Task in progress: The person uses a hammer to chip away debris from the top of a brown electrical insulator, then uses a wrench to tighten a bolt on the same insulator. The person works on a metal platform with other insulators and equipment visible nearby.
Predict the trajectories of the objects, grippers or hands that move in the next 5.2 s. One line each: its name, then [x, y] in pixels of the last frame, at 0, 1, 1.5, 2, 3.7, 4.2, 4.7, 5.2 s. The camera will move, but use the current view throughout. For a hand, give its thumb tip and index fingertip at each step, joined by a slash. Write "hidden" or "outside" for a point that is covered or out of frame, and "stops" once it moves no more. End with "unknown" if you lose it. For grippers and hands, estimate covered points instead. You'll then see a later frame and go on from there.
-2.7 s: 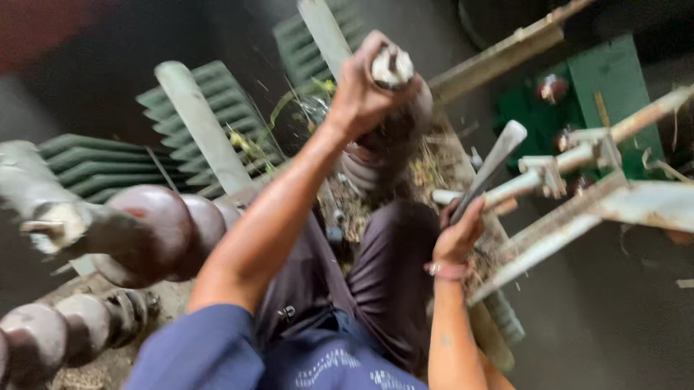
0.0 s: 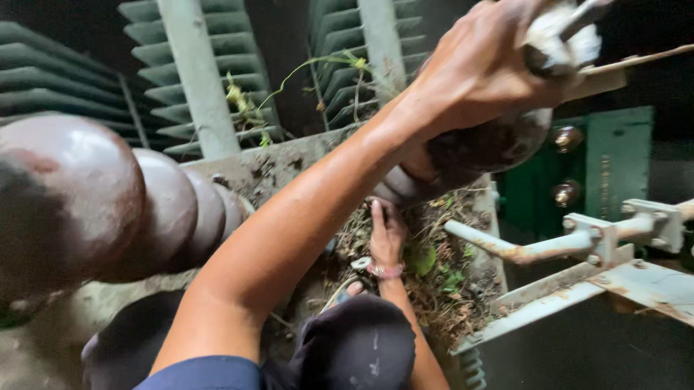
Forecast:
left hand: [577, 80]/outside [560, 85]/[545, 27] unknown
right hand: [384, 208]/[383, 204] [576, 37]/[606, 10] [333, 240]/[340, 221] [299, 200]/[292, 184] [481, 256]/[477, 254] [314, 233]/[319, 219] [311, 230]/[314, 218] [333, 240]/[334, 231]

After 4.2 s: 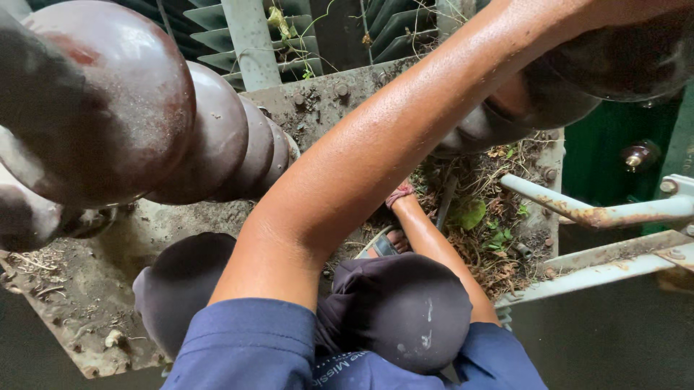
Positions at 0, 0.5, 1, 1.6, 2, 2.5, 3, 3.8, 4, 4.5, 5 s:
right hand: [360, 158]/[365, 144] [356, 156]/[359, 143] [380, 167]/[382, 157] outside outside outside outside outside outside outside outside

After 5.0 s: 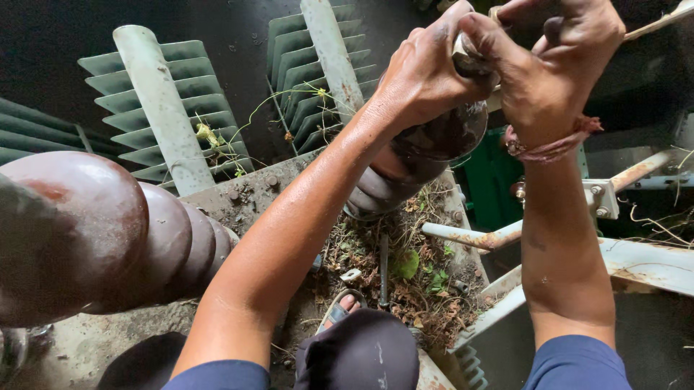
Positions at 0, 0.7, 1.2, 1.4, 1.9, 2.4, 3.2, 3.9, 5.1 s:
right hand: [478, 23]/[498, 16] [479, 21]/[499, 15] [485, 25]/[499, 16] [484, 25]/[493, 19] [468, 19]/[502, 9] [472, 13]/[496, 16] [474, 22]/[506, 28] [552, 18]/[513, 1] [479, 80]/[501, 39]

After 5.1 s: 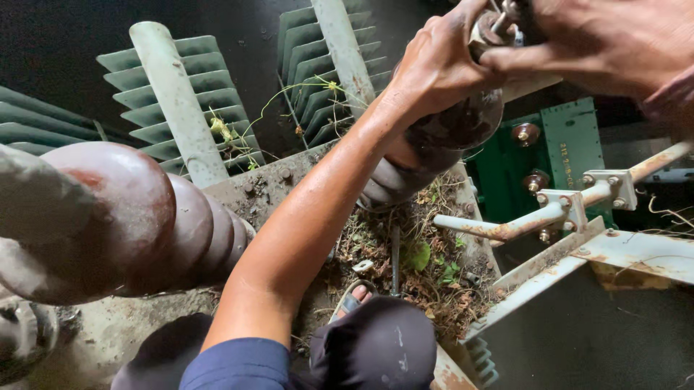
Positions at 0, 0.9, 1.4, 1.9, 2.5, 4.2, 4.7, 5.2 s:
small hex nut: [511, 10] hidden hidden hidden hidden hidden hidden [537, 33]
left hand: [502, 69]/[498, 7] [520, 65]/[516, 10] [531, 63]/[514, 12] [547, 53]/[522, 10] [522, 52]/[501, 15] unknown
right hand: [498, 65]/[521, 22] [498, 50]/[486, 28] [503, 41]/[496, 23] unknown

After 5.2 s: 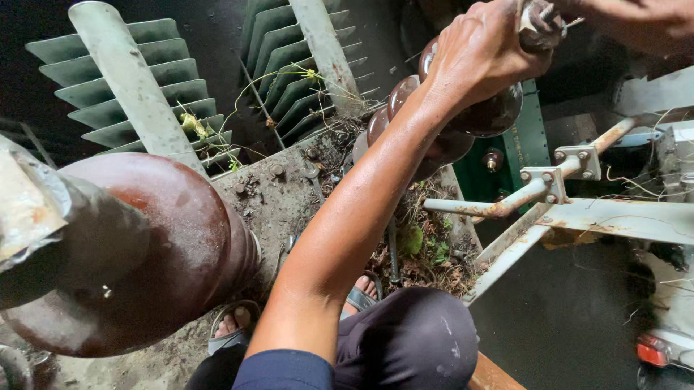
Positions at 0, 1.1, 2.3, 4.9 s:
left hand: [543, 46]/outside [533, 51]/[518, 7] [532, 56]/[522, 2] unknown
right hand: [542, 20]/[543, 13] [567, 41]/[540, 33] [551, 26]/[542, 5] [316, 225]/[320, 222]

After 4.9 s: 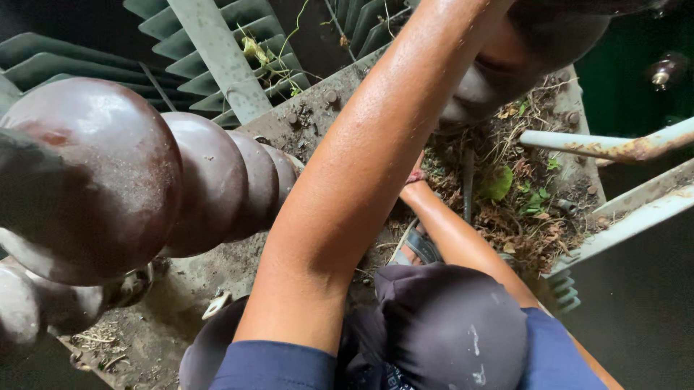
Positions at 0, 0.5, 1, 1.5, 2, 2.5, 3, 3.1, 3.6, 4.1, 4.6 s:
silver open-ended wrench: hidden [407, 163] [442, 135] outside outside outside outside outside outside outside outside
right hand: [379, 150]/[386, 146] [381, 150]/[392, 143] [438, 137]/[445, 131] outside unknown

